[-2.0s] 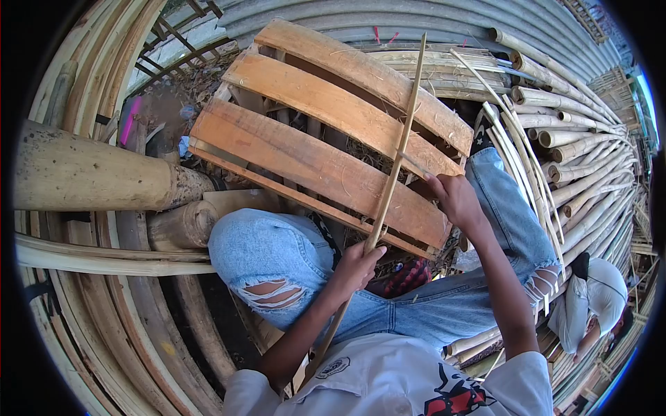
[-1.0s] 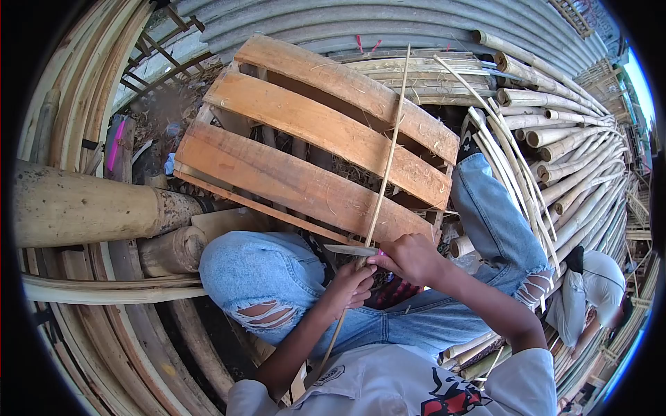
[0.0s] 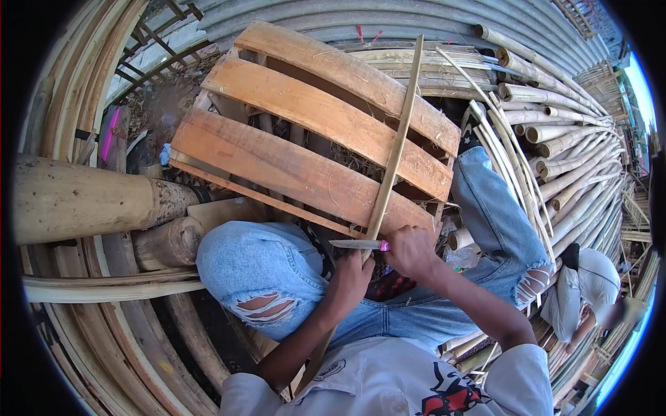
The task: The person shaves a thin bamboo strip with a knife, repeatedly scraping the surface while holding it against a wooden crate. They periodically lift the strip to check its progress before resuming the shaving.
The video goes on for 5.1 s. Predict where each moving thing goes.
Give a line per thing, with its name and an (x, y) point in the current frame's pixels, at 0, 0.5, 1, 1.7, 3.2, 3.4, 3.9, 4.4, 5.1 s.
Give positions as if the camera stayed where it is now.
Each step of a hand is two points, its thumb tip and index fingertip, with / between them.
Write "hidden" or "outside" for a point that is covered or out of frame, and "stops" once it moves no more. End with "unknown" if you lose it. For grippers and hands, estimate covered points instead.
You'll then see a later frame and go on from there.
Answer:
knife with pink handle: (375, 245) (375, 222) (435, 179) (387, 221) (380, 257) (380, 254) (378, 234) (498, 168) (412, 180)
left hand: (373, 258)/(365, 253) (370, 242)/(365, 238) (378, 254)/(373, 263) (375, 254)/(368, 265) (377, 262)/(369, 259) (376, 263)/(370, 260) (380, 250)/(376, 256) (379, 256)/(369, 270) (378, 259)/(370, 272)
right hand: (389, 250)/(397, 249) (387, 224)/(398, 222) (443, 186)/(448, 193) (396, 225)/(408, 227) (390, 265)/(399, 267) (392, 259)/(402, 258) (392, 230)/(405, 233) (499, 171)/(499, 179) (423, 190)/(428, 196)

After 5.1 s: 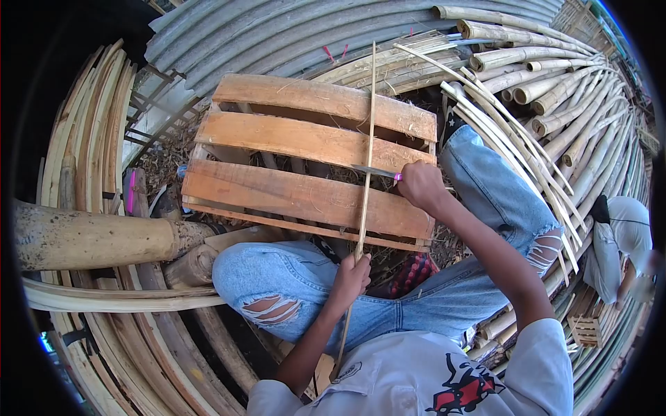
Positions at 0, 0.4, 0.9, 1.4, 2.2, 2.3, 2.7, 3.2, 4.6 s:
thin bamboo strip: (364, 208) (367, 204) (365, 200) (366, 187) (374, 190) (374, 190) (350, 195) (355, 195) (349, 197)
knife with pink handle: (390, 175) (375, 210) (377, 203) (375, 205) (385, 176) (384, 179) (360, 212) (359, 204) (374, 167)
left hand: (370, 255)/(363, 268) (370, 256)/(366, 268) (370, 258)/(363, 268) (358, 247)/(361, 270) (364, 266)/(369, 281) (359, 266)/(366, 274) (346, 241)/(360, 246) (354, 248)/(359, 264) (350, 255)/(351, 272)
right hand: (402, 181)/(410, 186) (389, 211)/(401, 212) (388, 207)/(401, 208) (385, 209)/(399, 212) (374, 185)/(380, 203) (372, 189)/(380, 207) (348, 221)/(348, 238) (350, 213)/(361, 234) (379, 173)/(393, 175)

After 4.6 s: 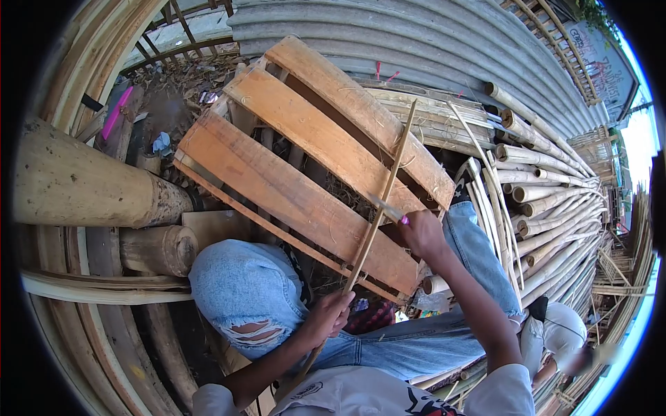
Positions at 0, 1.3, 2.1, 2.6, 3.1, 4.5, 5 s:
thin bamboo strip: (369, 237) (373, 234) (370, 240) (368, 244) (369, 254) (386, 247) (379, 242)
knife with pink handle: (396, 215) (383, 231) (397, 192) (418, 160) (440, 145) (408, 232) (430, 160)
right hand: (401, 223)/(410, 229) (395, 232)/(407, 236) (404, 198)/(412, 203) (425, 167)/(430, 176) (442, 152)/(444, 159) (414, 245)/(429, 236) (433, 164)/(440, 180)

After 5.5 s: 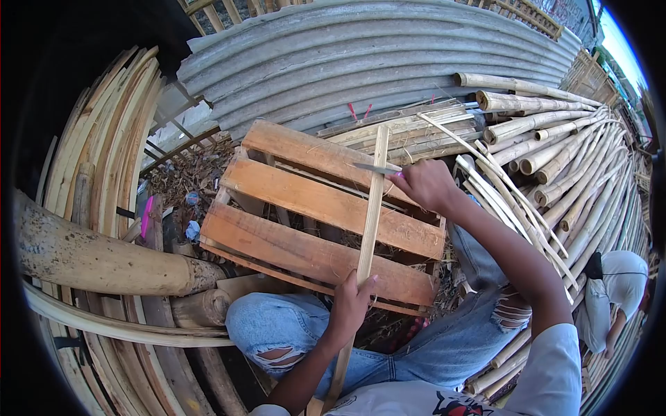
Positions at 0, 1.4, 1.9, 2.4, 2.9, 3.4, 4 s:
thin bamboo strip: (365, 260) (373, 266) (376, 267) (377, 266) (367, 268) (372, 270) (372, 276)
knife with pink handle: (390, 173) (391, 182) (409, 165) (447, 145) (381, 238) (406, 174) (408, 173)
left hand: (374, 277)/(370, 282) (380, 284)/(370, 288) (380, 285)/(373, 290) (385, 285)/(379, 294) (370, 270)/(366, 295) (380, 280)/(372, 289) (379, 284)/(375, 298)
right hand: (389, 177)/(414, 187) (387, 185)/(414, 190) (407, 171)/(430, 182) (440, 142)/(458, 164) (382, 246)/(407, 241) (403, 181)/(428, 190) (404, 178)/(424, 189)

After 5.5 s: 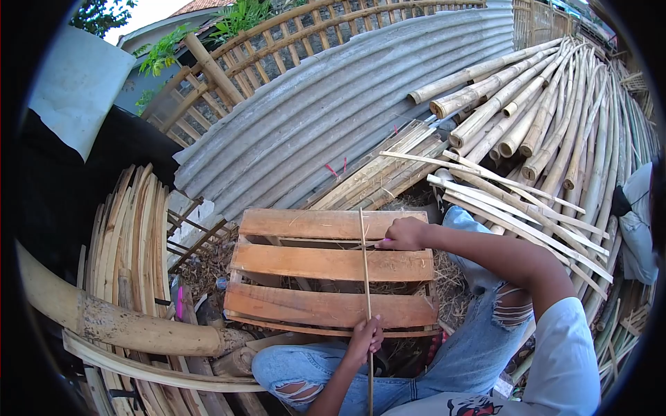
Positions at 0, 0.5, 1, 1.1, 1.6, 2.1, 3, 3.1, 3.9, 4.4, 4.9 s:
knife with pink handle: (377, 244) (371, 269) (369, 252) (368, 255) (367, 237) (367, 218) (371, 240) (374, 280) (376, 293) (377, 278) (376, 263)
left hand: (377, 316)/(374, 331) (363, 315)/(367, 336) stops
right hand: (377, 245)/(401, 242) (369, 271)/(391, 269) (368, 256)/(390, 252) (366, 254)/(386, 251) (366, 240)/(387, 241) (366, 223)/(387, 223) (370, 251)/(392, 249) (374, 284)/(396, 277) (377, 294)/(400, 288) (377, 283)/(398, 275) (375, 273)/(397, 269)

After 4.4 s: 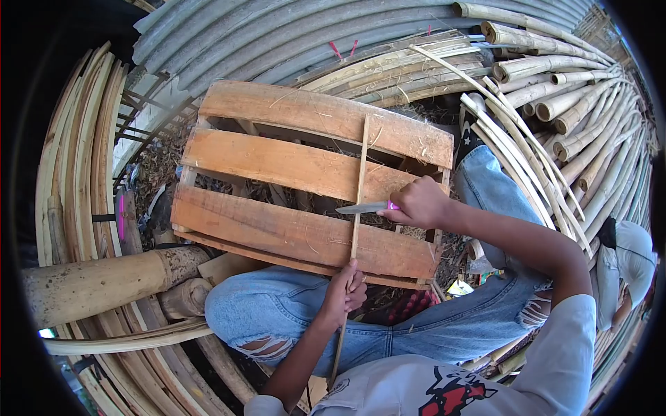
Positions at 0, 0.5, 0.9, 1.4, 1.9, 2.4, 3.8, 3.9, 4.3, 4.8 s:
knife with pink handle: (382, 206) (384, 186) (381, 209) (394, 165) (390, 200) (390, 188) (387, 164) (381, 197) (423, 121) (383, 199)
left hand: (351, 260)/(350, 290) (352, 260)/(351, 290) (358, 262)/(354, 289) stops
right hand: (382, 215)/(407, 209) (382, 201)/(409, 200) (383, 219)/(412, 216) (391, 180)/(417, 186) (389, 207)/(417, 205) (390, 194)/(417, 199) (388, 182)/(414, 183) (382, 205)/(409, 200) (418, 125)/(423, 130) (386, 210)/(413, 201)

